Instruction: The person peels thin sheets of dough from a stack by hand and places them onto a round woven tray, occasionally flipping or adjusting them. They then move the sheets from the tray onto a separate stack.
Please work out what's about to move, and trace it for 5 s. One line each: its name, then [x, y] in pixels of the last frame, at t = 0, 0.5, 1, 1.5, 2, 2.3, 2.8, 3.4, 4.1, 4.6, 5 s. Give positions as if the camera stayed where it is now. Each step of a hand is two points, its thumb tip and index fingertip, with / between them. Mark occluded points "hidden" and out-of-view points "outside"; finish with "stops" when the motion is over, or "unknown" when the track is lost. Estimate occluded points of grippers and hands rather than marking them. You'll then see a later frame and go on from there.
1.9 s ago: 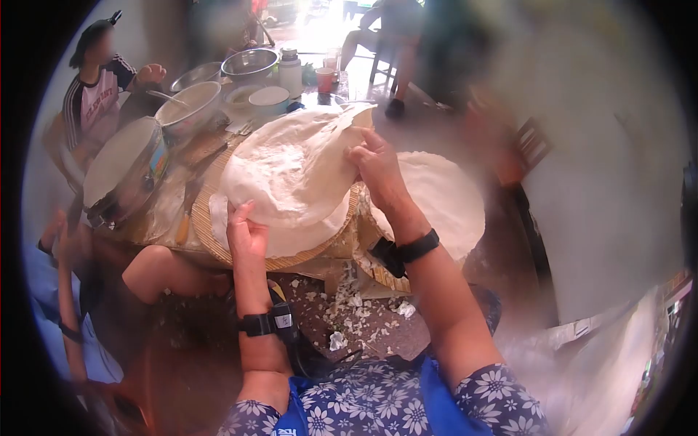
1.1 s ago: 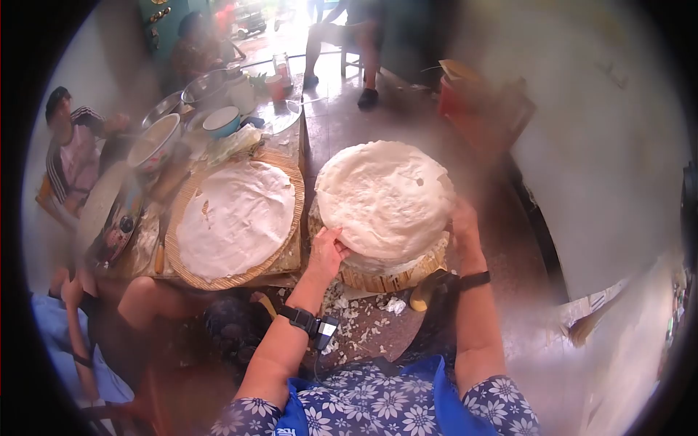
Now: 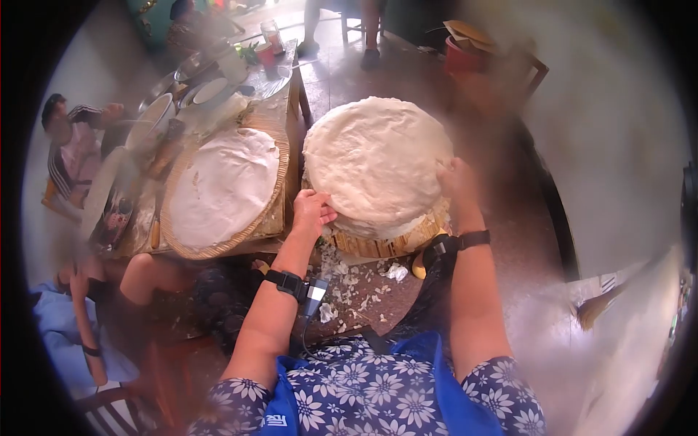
thin round dough sheet: [377, 159] [378, 158] [376, 158] [372, 158] [366, 155] [357, 157] [343, 156] stops
thin dough sheet with a small hole: [224, 189] [224, 189] [224, 189] [224, 189] [224, 189] [224, 189] [224, 189] [224, 187] [214, 182] [219, 179] [243, 178]
left hand: [328, 192]/[321, 191] [324, 187]/[313, 183] [321, 193]/[306, 185] [262, 197]/[262, 188] [189, 206]/[180, 197] [168, 220]/[158, 215] [167, 227]/[161, 223] [162, 227]/[159, 222] [177, 218]/[175, 207] [183, 220]/[184, 207] [192, 215]/[192, 202]
right hand: [441, 174]/[446, 165] [448, 166]/[455, 157] [438, 158]/[438, 157] [434, 159]/[433, 154] [429, 160]/[427, 154] [407, 164]/[403, 159] [275, 194]/[273, 189] [267, 170]/[274, 168] [265, 167]/[273, 174] [263, 159]/[263, 159] [279, 151]/[279, 144]

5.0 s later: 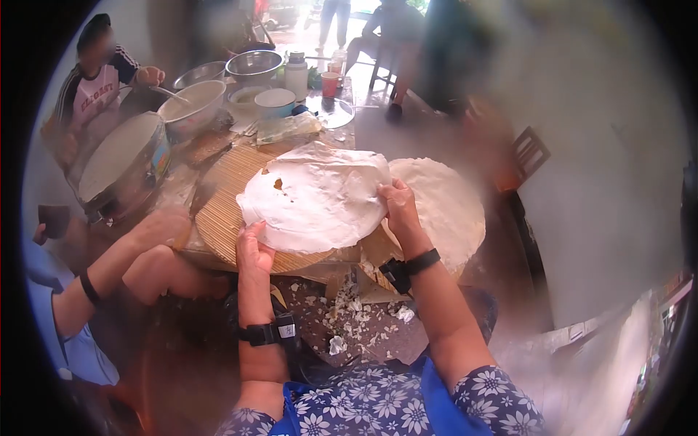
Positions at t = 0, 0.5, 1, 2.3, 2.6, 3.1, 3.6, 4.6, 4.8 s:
thin dough sheet with a small hole: [316, 199] [433, 194] [428, 208] [421, 210] [416, 209] [415, 209] [424, 209] stops
left hand: [263, 222]/[259, 207] [400, 210]/[391, 188] [398, 227]/[392, 219] [391, 227]/[377, 205] [389, 228]/[376, 205] [390, 230]/[377, 207] [395, 229]/[388, 204] [392, 258]/[404, 243] [393, 257]/[405, 242]
right hand: [381, 187]/[380, 180] [496, 196]/[496, 191] [488, 216]/[485, 214] [484, 222]/[488, 218] [481, 219]/[481, 214] [476, 217]/[477, 215] [486, 216]/[491, 209] [408, 178]/[411, 171] [407, 178]/[412, 172]

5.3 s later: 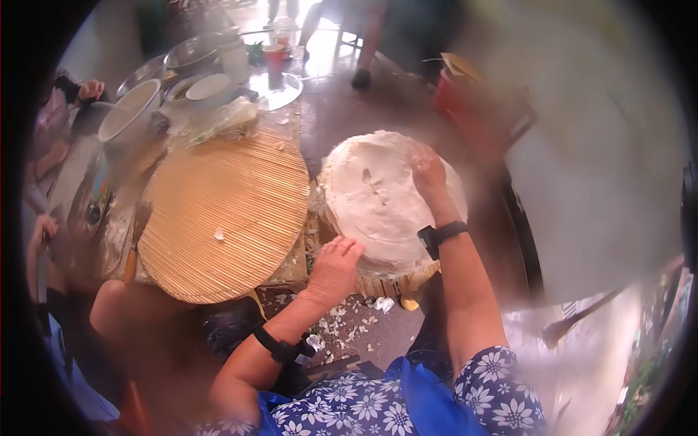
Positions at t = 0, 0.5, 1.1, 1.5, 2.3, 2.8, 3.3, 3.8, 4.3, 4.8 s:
stack of dough sheets on a woven tray: [388, 214] [388, 214] [397, 216] [391, 210] [400, 217] [417, 231] [387, 220] [388, 215] [389, 220] [391, 222]
left hand: [351, 264]/[360, 245] [361, 157]/[346, 144] [363, 148]/[353, 152] [343, 164]/[344, 152] [346, 162]/[326, 162] [380, 280]/[387, 260] [330, 271]/[324, 269] [329, 266]/[325, 269] [358, 305]/[357, 308] [323, 266]/[322, 267]
right hand: [410, 155]/[416, 144] [482, 199]/[475, 197] [465, 200]/[457, 199] [462, 201]/[462, 195] [466, 189]/[455, 190] [497, 202]/[490, 198] [457, 254]/[450, 254] [447, 252]/[445, 255] [457, 223]/[448, 220] [452, 255]/[445, 261]

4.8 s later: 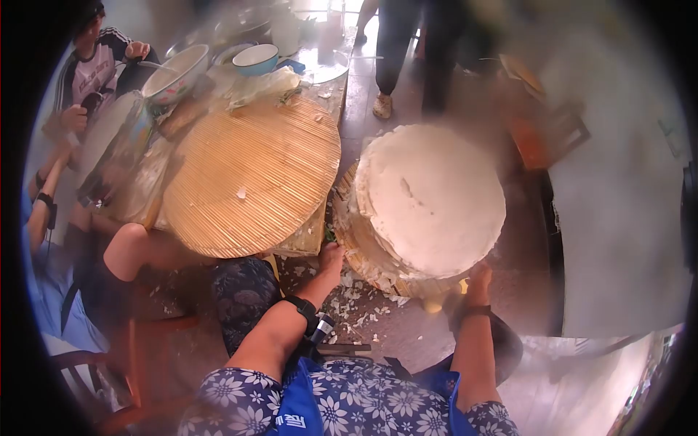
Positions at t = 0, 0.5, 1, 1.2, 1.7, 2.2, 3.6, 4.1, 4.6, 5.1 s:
stack of dough sheets on a woven tray: [421, 213] [414, 208] [414, 210] [413, 211] [412, 206] [411, 204] [407, 210] [405, 205] [411, 203] [420, 202]
left hand: [344, 245]/[343, 246] [371, 281]/[370, 284] [339, 244]/[342, 247] [345, 250]/[344, 251] [362, 280]/[360, 278] [345, 249]/[346, 252] [361, 273]/[358, 278] [380, 275]/[377, 281] [390, 276]/[388, 287] [370, 203]/[359, 186]
right hand: [478, 261]/[470, 265] [489, 221]/[478, 216] [471, 263]/[464, 264] [473, 259]/[467, 260] [476, 233]/[475, 237] [470, 260]/[462, 264] [474, 231]/[471, 234] [483, 216]/[476, 217] [479, 234]/[478, 236] [512, 210]/[512, 203]

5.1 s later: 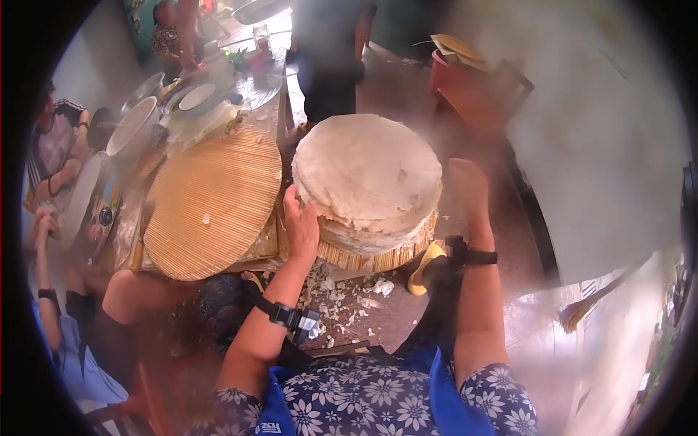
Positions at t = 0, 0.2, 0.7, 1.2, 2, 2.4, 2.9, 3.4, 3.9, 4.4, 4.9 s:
left hand: [312, 199]/[301, 188] [306, 189]/[296, 182] [307, 198]/[300, 192] [310, 200]/[308, 196] [316, 205]/[313, 203] [317, 205]/[313, 203] [316, 186]/[295, 183] [317, 185]/[298, 179] [318, 188]/[299, 180] stops
right hand: [451, 172]/[450, 165] [402, 202]/[405, 185] [360, 220]/[358, 200] [346, 220]/[345, 198] [343, 226]/[345, 224] [340, 228]/[341, 224] [445, 160]/[451, 156] [425, 154]/[427, 157] [423, 160]/[432, 159] [441, 178]/[429, 180] [433, 185]/[434, 184]

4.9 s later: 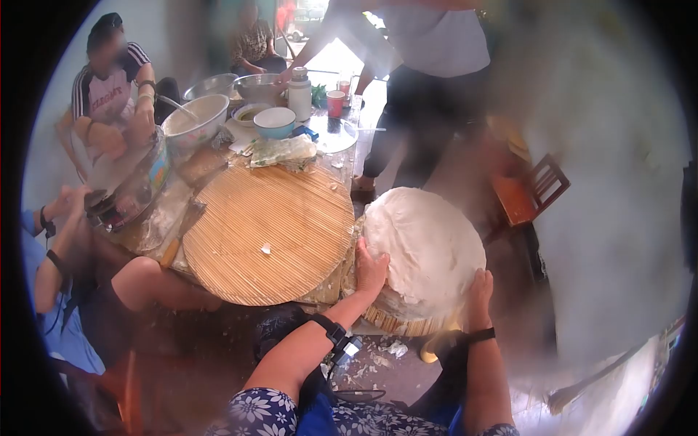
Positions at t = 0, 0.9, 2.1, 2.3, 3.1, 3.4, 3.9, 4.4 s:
left hand: [385, 255]/[361, 238] [391, 271]/[391, 252] [387, 317]/[388, 314] [390, 308]/[395, 303] [407, 316]/[413, 303] [407, 317]/[411, 306] [402, 321]/[409, 312] [390, 315]/[396, 314]
right hand: [480, 270]/[479, 269] [490, 261]/[497, 251] [456, 264]/[461, 256] [453, 265]/[458, 257] [438, 284]/[442, 271] [436, 289]/[437, 278] [441, 284]/[440, 272] [450, 280]/[445, 269]

